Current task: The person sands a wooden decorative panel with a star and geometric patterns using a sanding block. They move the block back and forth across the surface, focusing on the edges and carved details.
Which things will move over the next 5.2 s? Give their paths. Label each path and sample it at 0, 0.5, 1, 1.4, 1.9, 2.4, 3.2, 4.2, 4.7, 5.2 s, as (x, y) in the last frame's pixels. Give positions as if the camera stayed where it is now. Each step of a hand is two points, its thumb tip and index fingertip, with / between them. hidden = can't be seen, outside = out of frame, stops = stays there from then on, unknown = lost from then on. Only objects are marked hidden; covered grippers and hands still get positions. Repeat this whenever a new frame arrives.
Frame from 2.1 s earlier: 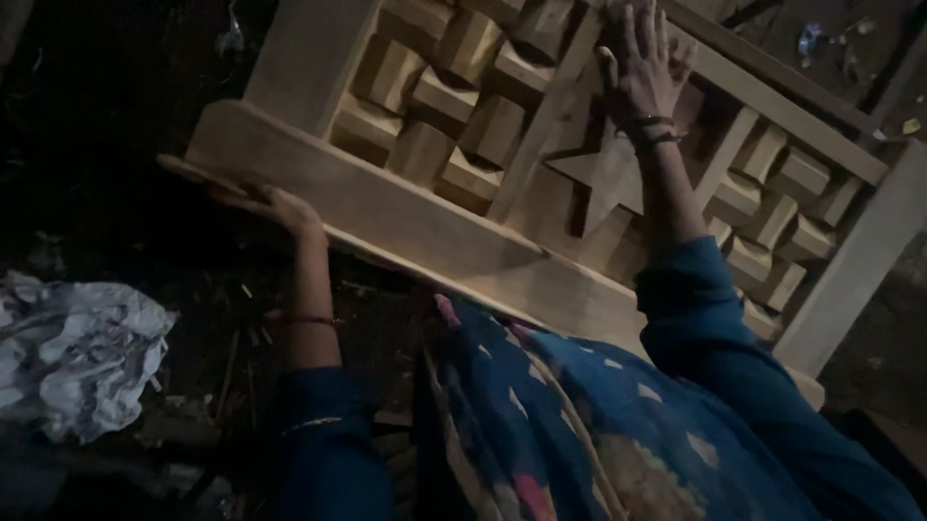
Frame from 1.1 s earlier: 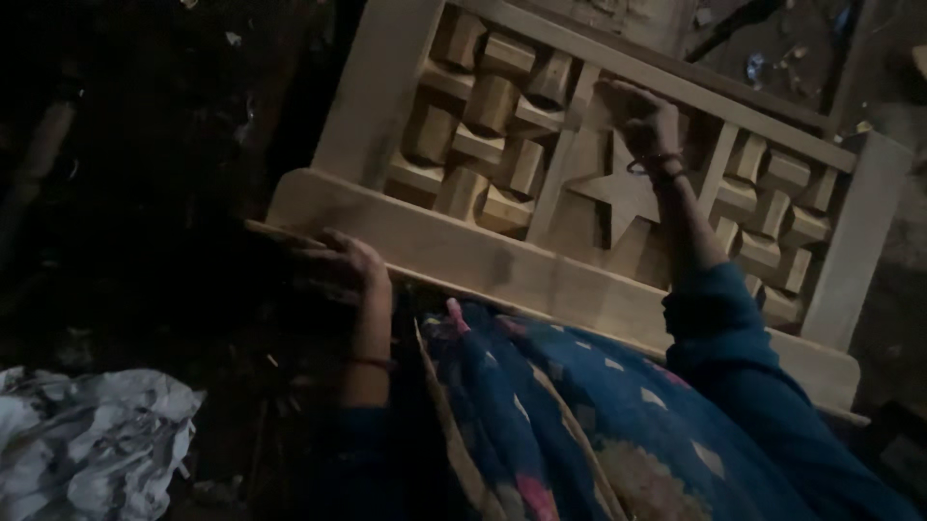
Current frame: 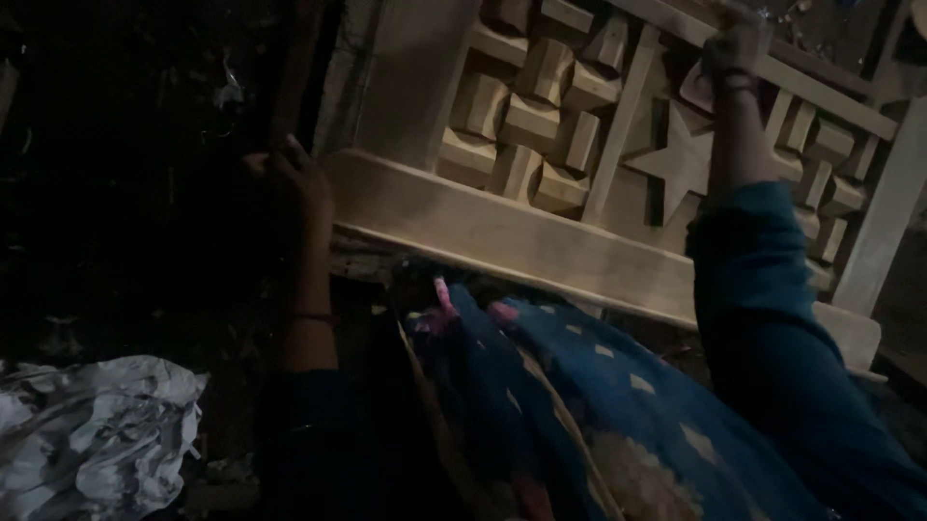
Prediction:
carved wooden panel with star: (663, 171) (674, 159) (642, 156) (630, 147) (615, 137) (624, 134) (646, 142) (636, 161) (647, 152) (669, 182)
small worn sanding block: (731, 20) outside outside (399, 105) outside (373, 67) (377, 126) (335, 145) (474, 220) (627, 290)
left hand: (293, 135)/(290, 151) (292, 143)/(273, 135) (271, 136)/(268, 135) (272, 136)/(268, 133) (271, 137)/(267, 135) (263, 140)/(258, 136) (249, 122)/(250, 125) (245, 81)/(213, 68) (257, 82)/(234, 74) (526, 202)/(516, 163)
right hand: (706, 30)/(696, 7) (600, 11)/outside outside (408, 150)/(398, 94) outside (362, 85)/(348, 63) (383, 170)/(359, 131) (340, 184)/(313, 168) (473, 261)/(453, 240) (618, 323)/(608, 296)

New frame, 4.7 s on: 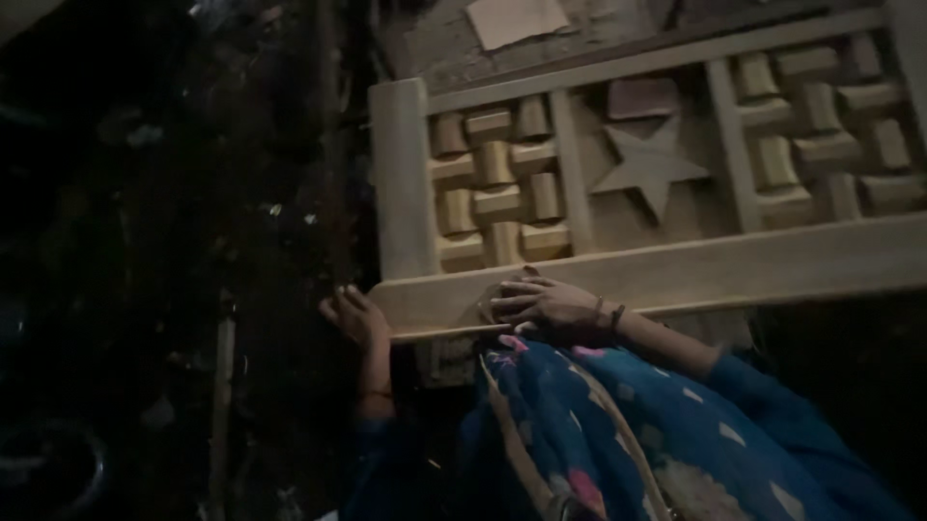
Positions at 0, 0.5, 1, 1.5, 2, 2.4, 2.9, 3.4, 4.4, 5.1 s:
carved wooden panel with star: (652, 177) (674, 189) (651, 181) (648, 169) (640, 178) (646, 177) (648, 169) (646, 173) (641, 167) (641, 163)
small worn sanding block: (507, 300) (690, 297) outside outside (881, 214) (878, 228) (872, 250) (681, 279) (825, 256) (922, 232)
left hand: (354, 283)/(344, 285) (551, 268)/(527, 245) (584, 268)/(542, 246) (582, 251)/(545, 244) (579, 245)/(546, 244) (579, 245)/(557, 245) (573, 239)/(555, 238) (571, 239)/(551, 240) (566, 245)/(542, 246) (569, 239)/(542, 241)
right hand: (520, 331)/(501, 322) (703, 332)/(675, 312) outside outside (877, 222)/(889, 198) unknown

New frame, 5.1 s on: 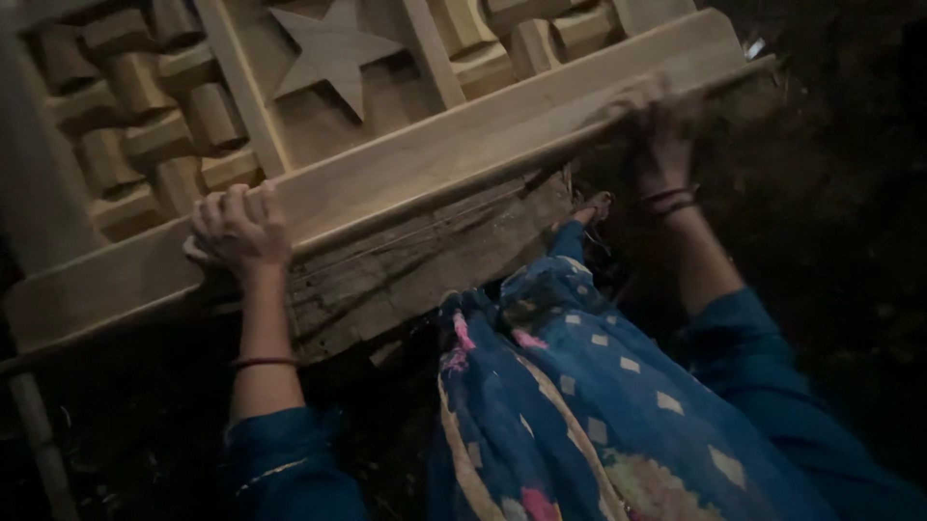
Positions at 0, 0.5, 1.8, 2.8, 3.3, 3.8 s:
carved wooden panel with star: (340, 65) (327, 43) (333, 51) (343, 61) (334, 57) (339, 65)
small worn sanding block: (637, 104) (670, 77) (668, 79) (713, 78) (555, 146) (594, 109)
right hand: (629, 128)/(622, 102) (657, 97)/(660, 70) (635, 95)/(657, 66) (689, 112)/(697, 75) (546, 166)/(542, 143) (628, 91)/(620, 56)

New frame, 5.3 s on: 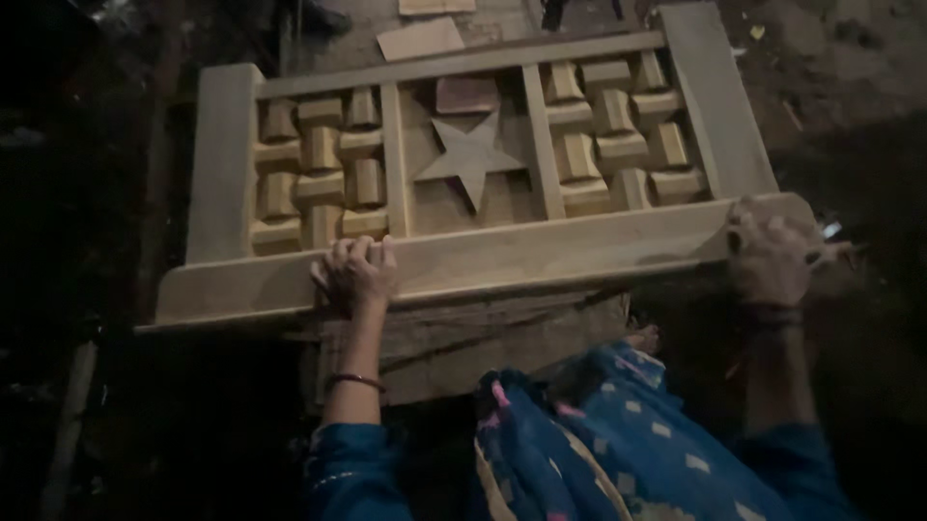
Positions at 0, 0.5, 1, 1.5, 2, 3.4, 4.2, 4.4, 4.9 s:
carved wooden panel with star: (471, 164) (472, 166) (474, 166) (474, 159) (449, 177) (428, 189) (441, 191) (449, 189) (414, 228)
small worn sanding block: (753, 226) (552, 255) (672, 229) (759, 198) (721, 230) (730, 245) (769, 177) (750, 251) (621, 163)
left hand: (387, 239)/(371, 242) (387, 239)/(373, 242) (387, 240)/(376, 243) (378, 235)/(369, 243) (312, 284)/(273, 311) (422, 292)/(394, 317) (424, 315)/(397, 341) (436, 311)/(409, 344) (479, 321)/(457, 342)
right hand: (733, 234)/(734, 218) (522, 285)/(530, 252) (666, 256)/(663, 238) (747, 210)/(755, 201) (710, 235)/(706, 226) (750, 252)/(727, 251) (781, 213)/(758, 183) (759, 276)/(729, 252) (623, 191)/(602, 164)

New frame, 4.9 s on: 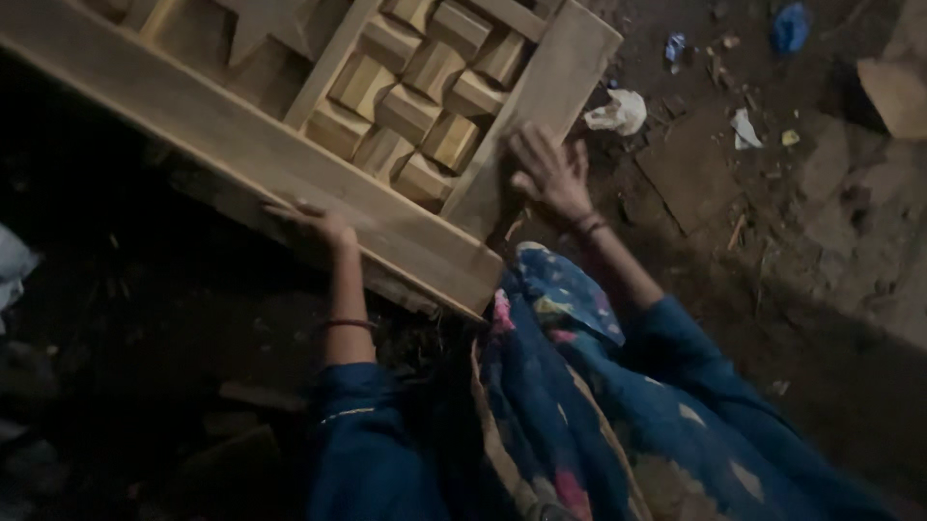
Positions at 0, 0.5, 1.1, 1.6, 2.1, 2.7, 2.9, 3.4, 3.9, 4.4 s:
carved wooden panel with star: (290, 51) (289, 72) (295, 70) (294, 64) (335, 49) (349, 59) (340, 51) (325, 73) (343, 104) (340, 127)
small worn sanding block: (530, 151) (460, 182) (551, 73) (571, 11) (536, 125) (628, 81) (585, 131) (559, 142) (515, 153) (550, 62)
left hand: (301, 202)/(262, 206) (303, 229)/(272, 237) (299, 235)/(272, 244) (301, 225)/(275, 234) (307, 219)/(279, 223) (315, 222)/(287, 225) (312, 221)/(285, 225) (313, 230)/(288, 236) (329, 239)/(302, 243) (332, 248)/(306, 256)
right hand: (514, 178)/(515, 138) (465, 222)/(448, 184) (523, 112)/(534, 59) (549, 62)/(555, 12) (521, 166)/(516, 117) (602, 117)/(619, 70) (573, 150)/(589, 102) (546, 179)/(555, 124) (525, 175)/(502, 139) (532, 111)/(525, 61)

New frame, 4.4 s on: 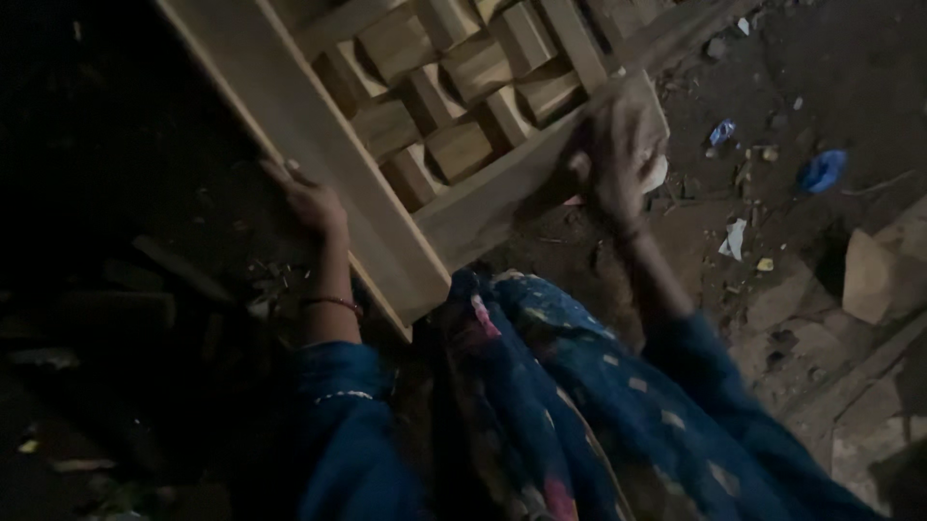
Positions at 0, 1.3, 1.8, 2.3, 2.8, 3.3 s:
carved wooden panel with star: (369, 43) (394, 87) (394, 53) (380, 27) (399, 21) (390, 18)
small worn sanding block: (608, 127) (452, 229) (502, 231) (602, 169) (679, 114) (634, 165)
left hand: (293, 164)/(258, 157) (295, 178)/(261, 169) (303, 167)/(269, 157) (300, 155)/(266, 147) (306, 144)/(271, 132) (298, 139)/(265, 125)
right hand: (566, 158)/(588, 111) (451, 277)/(452, 221) (497, 254)/(499, 214) (577, 200)/(598, 152) (671, 129)/(658, 99) (612, 185)/(603, 152)

